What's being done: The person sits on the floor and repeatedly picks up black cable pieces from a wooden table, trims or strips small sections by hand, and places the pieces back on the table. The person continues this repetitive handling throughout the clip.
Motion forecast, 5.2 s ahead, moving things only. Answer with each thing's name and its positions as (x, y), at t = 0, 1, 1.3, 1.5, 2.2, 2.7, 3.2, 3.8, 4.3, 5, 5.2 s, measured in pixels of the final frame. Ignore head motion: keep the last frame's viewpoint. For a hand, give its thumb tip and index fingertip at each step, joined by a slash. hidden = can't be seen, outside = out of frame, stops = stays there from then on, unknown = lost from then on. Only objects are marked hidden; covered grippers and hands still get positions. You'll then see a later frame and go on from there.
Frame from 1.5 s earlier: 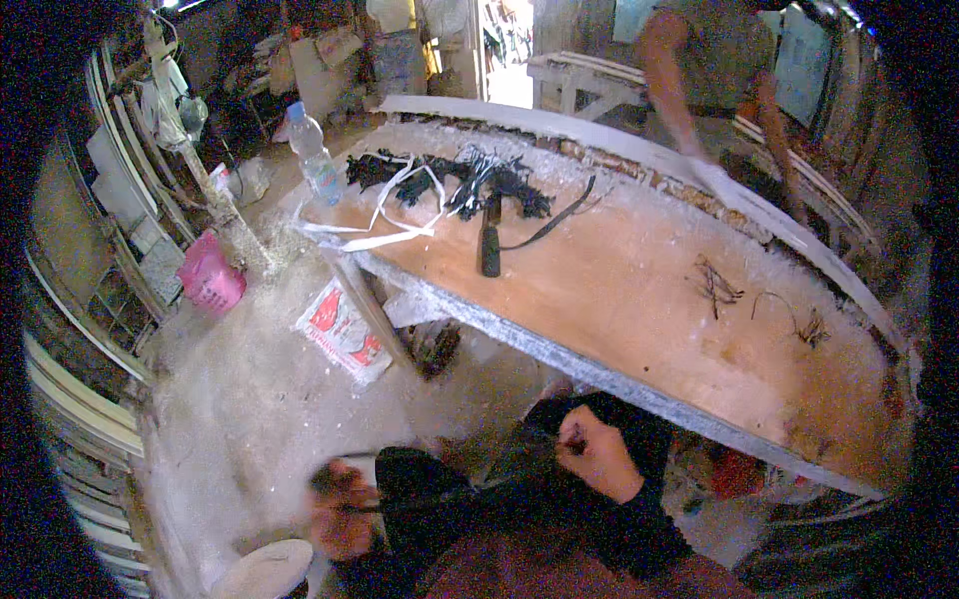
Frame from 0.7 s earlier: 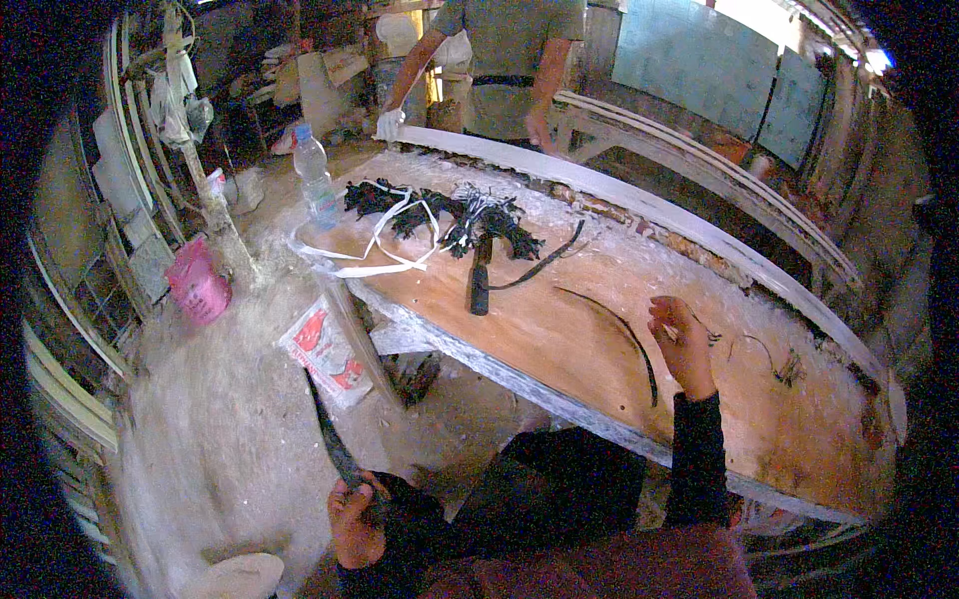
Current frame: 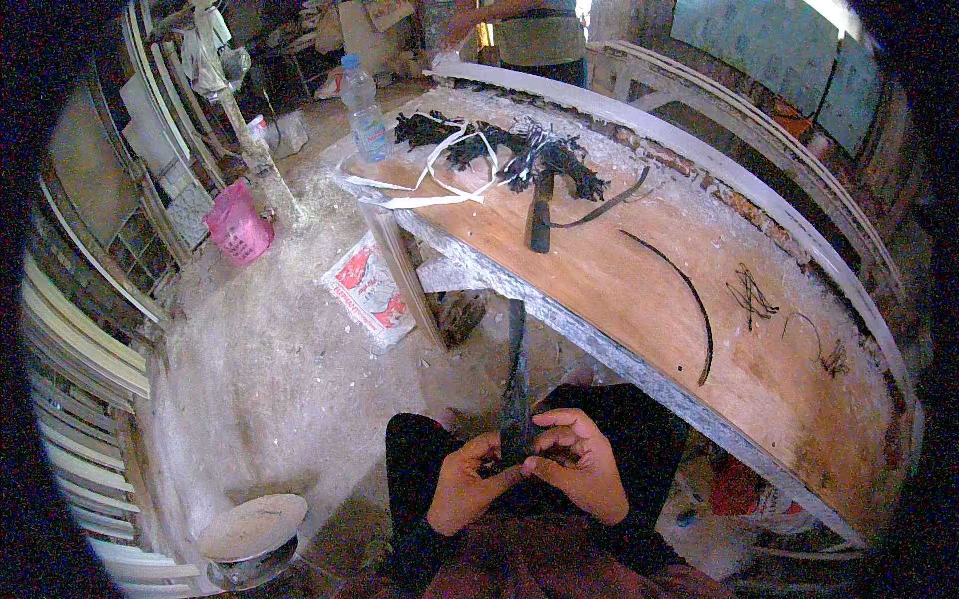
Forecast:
wide black plastic strip: (515, 404) (496, 436) (509, 462) (446, 438) (302, 421) (404, 398) (497, 399) (511, 402) (511, 408) (286, 452) (305, 439)
thin black plastic strip: hidden hidden hidden (562, 426) (714, 264) (691, 278) stops
thin black plastic strip: hidden hidden hidden hidden hidden hidden hidden hidden hidden (694, 328) (709, 279)
left hand: (533, 467)/(521, 452) (517, 470)/(509, 451) (510, 475)/(508, 454) (425, 454)/(432, 434) (318, 433)/(322, 434) (436, 435)/(432, 432) (501, 452)/(491, 440) (515, 464)/(504, 460) (515, 474)/(506, 463) (263, 445)/(264, 435) (300, 440)/(304, 434)
right hand: (527, 466)/(537, 421) (517, 477)/(534, 449) (527, 467)/(542, 443) (565, 443)/(578, 426) (719, 274)/(723, 249) (699, 309)/(704, 289) (509, 461)/(522, 436) (520, 461)/(539, 434) (521, 466)/(539, 444) (695, 366)/(708, 343) (714, 287)/(718, 264)

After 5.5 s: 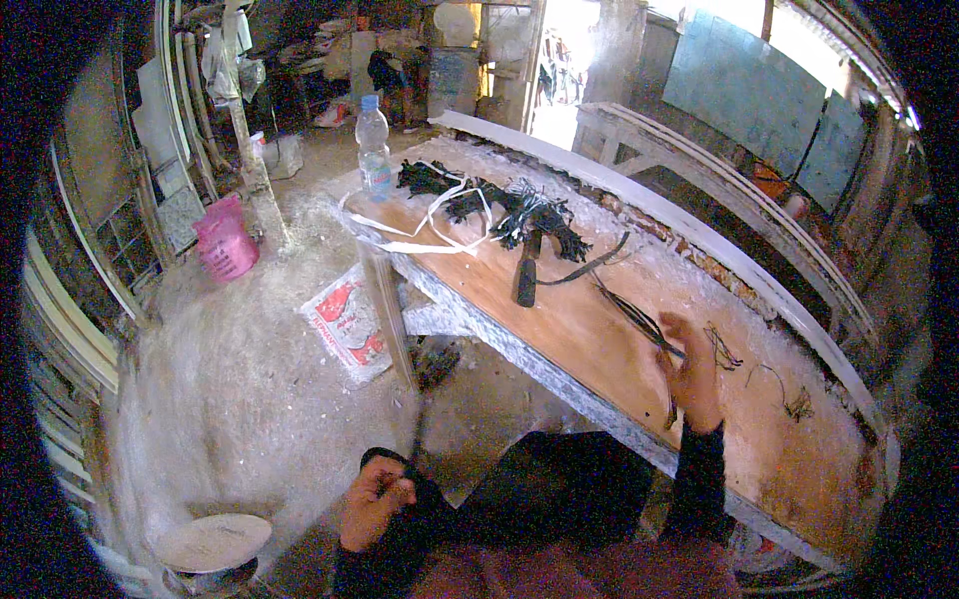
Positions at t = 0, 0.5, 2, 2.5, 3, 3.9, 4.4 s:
wide black plastic strip: (411, 464) (475, 498) (507, 441) (467, 438) (457, 443) (436, 472) (436, 473)
left hand: (406, 481)/(400, 474) (440, 509)/(444, 493) (473, 477)/(472, 475) (486, 482)/(484, 479) (486, 484)/(485, 485) (487, 485)/(490, 482) (479, 483)/(482, 478)
right hand: (654, 360)/(664, 324) (523, 503)/(531, 494) (532, 478)/(529, 476) (496, 491)/(502, 485) (495, 493)/(499, 488) (507, 488)/(509, 481) (498, 490)/(499, 480)

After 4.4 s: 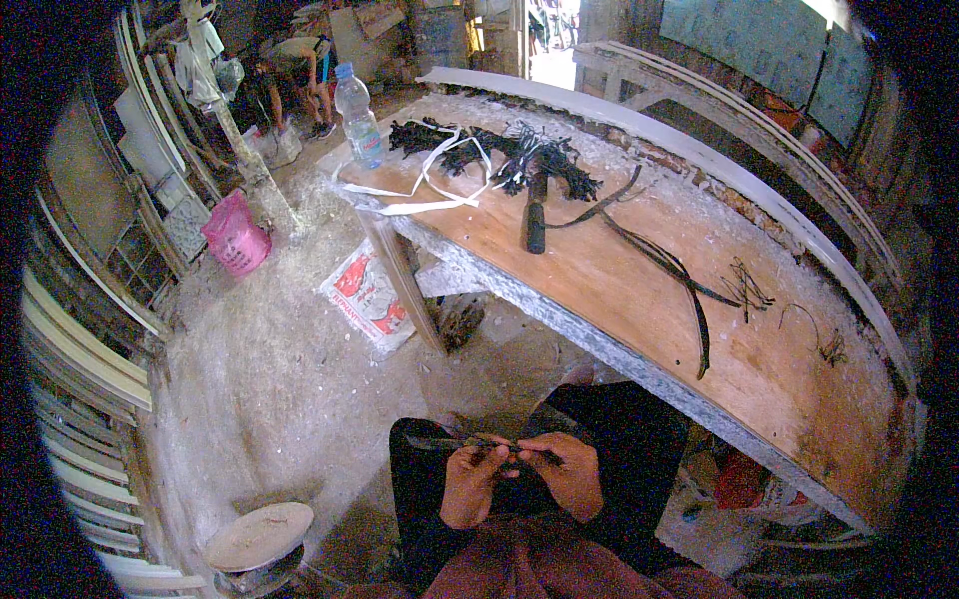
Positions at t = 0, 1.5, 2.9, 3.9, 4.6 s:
wide black plastic strip: (457, 443) (492, 402) (522, 415) (529, 463) (518, 473)
left hand: (503, 450)/(506, 443) (518, 459)/(505, 457) (525, 467)/(502, 457) (526, 474)/(522, 465) (514, 485)/(496, 466)
right hand: (522, 456)/(523, 445) (528, 462)/(523, 453) (526, 472)/(529, 470) (532, 460)/(533, 455) (521, 474)/(522, 460)

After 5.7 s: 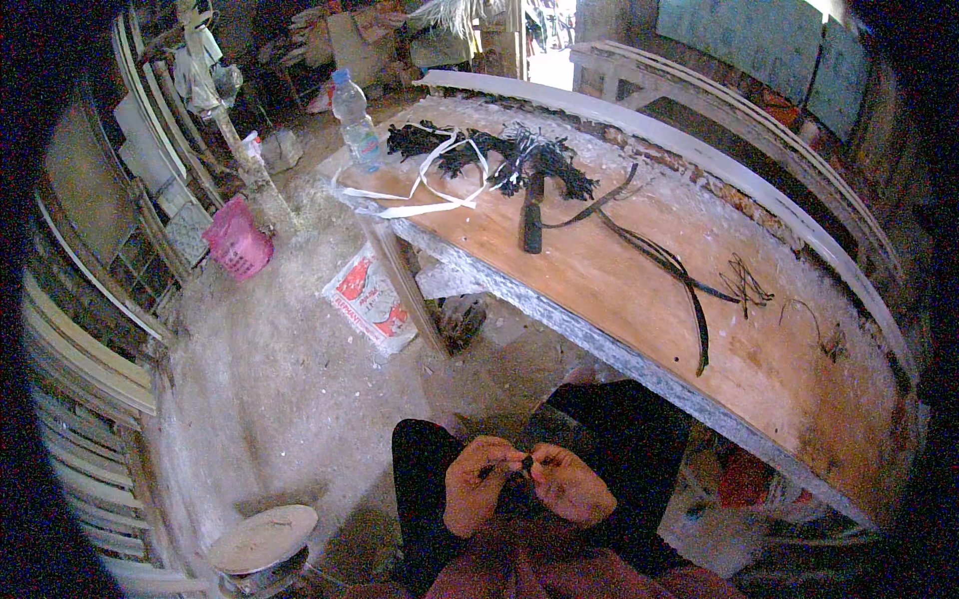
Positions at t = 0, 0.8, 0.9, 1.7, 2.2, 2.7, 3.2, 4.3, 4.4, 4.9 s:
wide black plastic strip: (526, 464) (522, 476) (522, 478) (522, 465) (516, 473) (513, 473) (518, 475) (516, 489) (518, 495) (520, 520)
left hand: (519, 466)/(518, 455) (522, 485)/(516, 476) (521, 487)/(515, 478) (518, 470)/(513, 464) (511, 468)/(508, 465) (503, 467)/(501, 464) (506, 472)/(505, 467) (519, 503)/(515, 489) (525, 515)/(522, 505) (516, 542)/(513, 530)
right hand: (530, 472)/(533, 470) (524, 488)/(526, 480) (523, 488)/(524, 482) (520, 477)/(524, 462) (519, 483)/(521, 472) (524, 487)/(529, 471) (514, 489)/(519, 471) (520, 493)/(518, 477) (517, 500)/(513, 488) (524, 527)/(535, 514)

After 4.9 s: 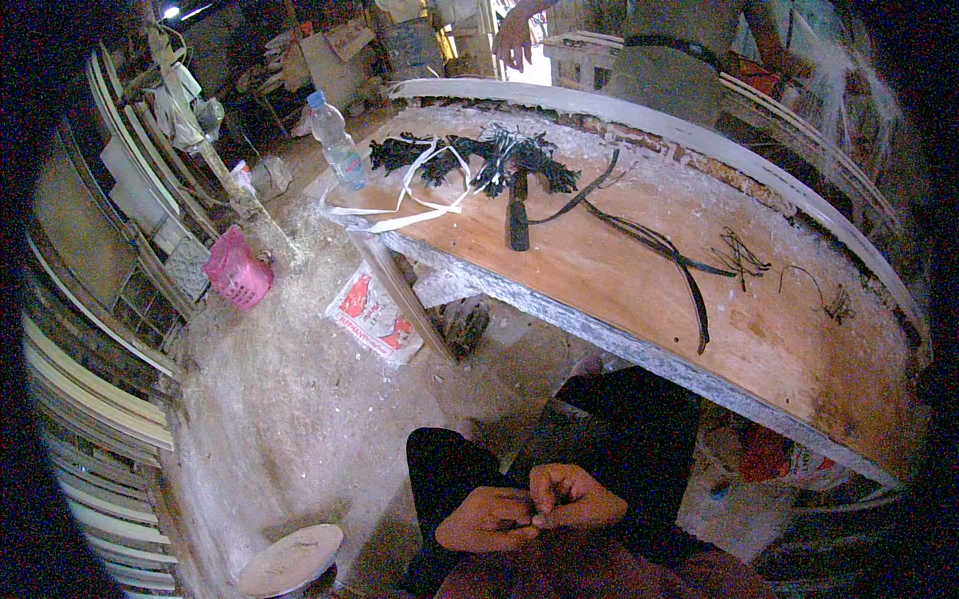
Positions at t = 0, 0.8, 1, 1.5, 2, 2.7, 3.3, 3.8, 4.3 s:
wide black plastic strip: (533, 515) (528, 505) (533, 508) (537, 476) (554, 446) (537, 445) (516, 459) (544, 450) (477, 464)
left hand: (533, 538)/(529, 527) (541, 522)/(544, 508) (547, 534)/(549, 521) (511, 483)/(524, 480) (564, 499)/(546, 462) (516, 470)/(503, 445) (511, 463)/(490, 436) (554, 504)/(546, 485) (464, 436)/(458, 430)
right hand: (537, 521)/(547, 508) (539, 506)/(534, 498) (544, 521)/(544, 506) (545, 472)/(538, 455) (568, 426)/(554, 405) (557, 441)/(552, 427) (539, 467)/(541, 446) (570, 420)/(560, 406) (518, 496)/(512, 489)

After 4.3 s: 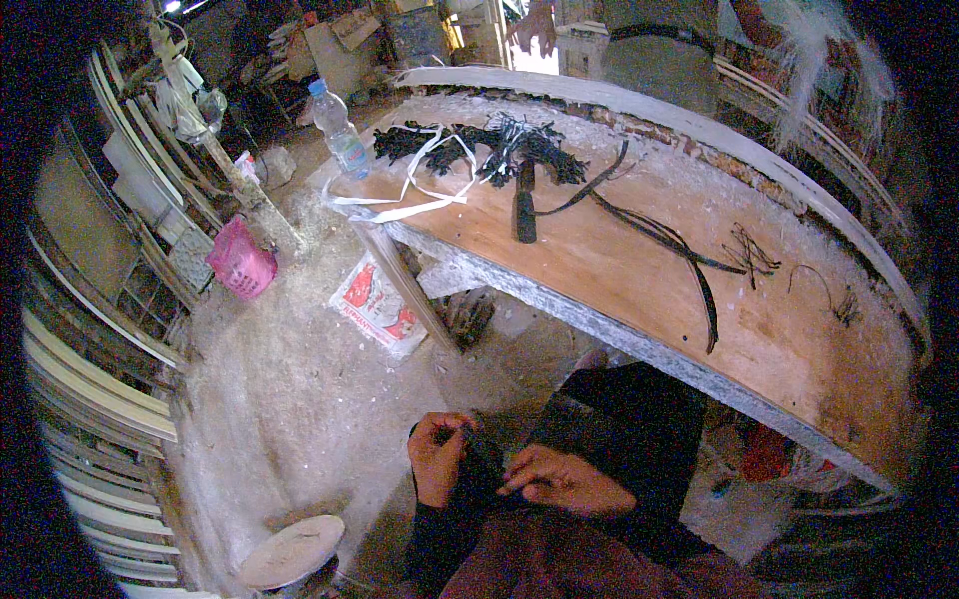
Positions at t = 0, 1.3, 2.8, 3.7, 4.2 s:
wide black plastic strip: (479, 461) (463, 460) (515, 466) (539, 444) (480, 462)
left hand: (467, 432)/(461, 426) (460, 434)/(449, 430) (495, 446)/(490, 441) (524, 486)/(510, 481) (467, 440)/(461, 440)
right hand: (521, 496)/(515, 488) (501, 526)/(493, 513) (536, 511)/(543, 497) (562, 426)/(561, 417) (496, 523)/(494, 511)

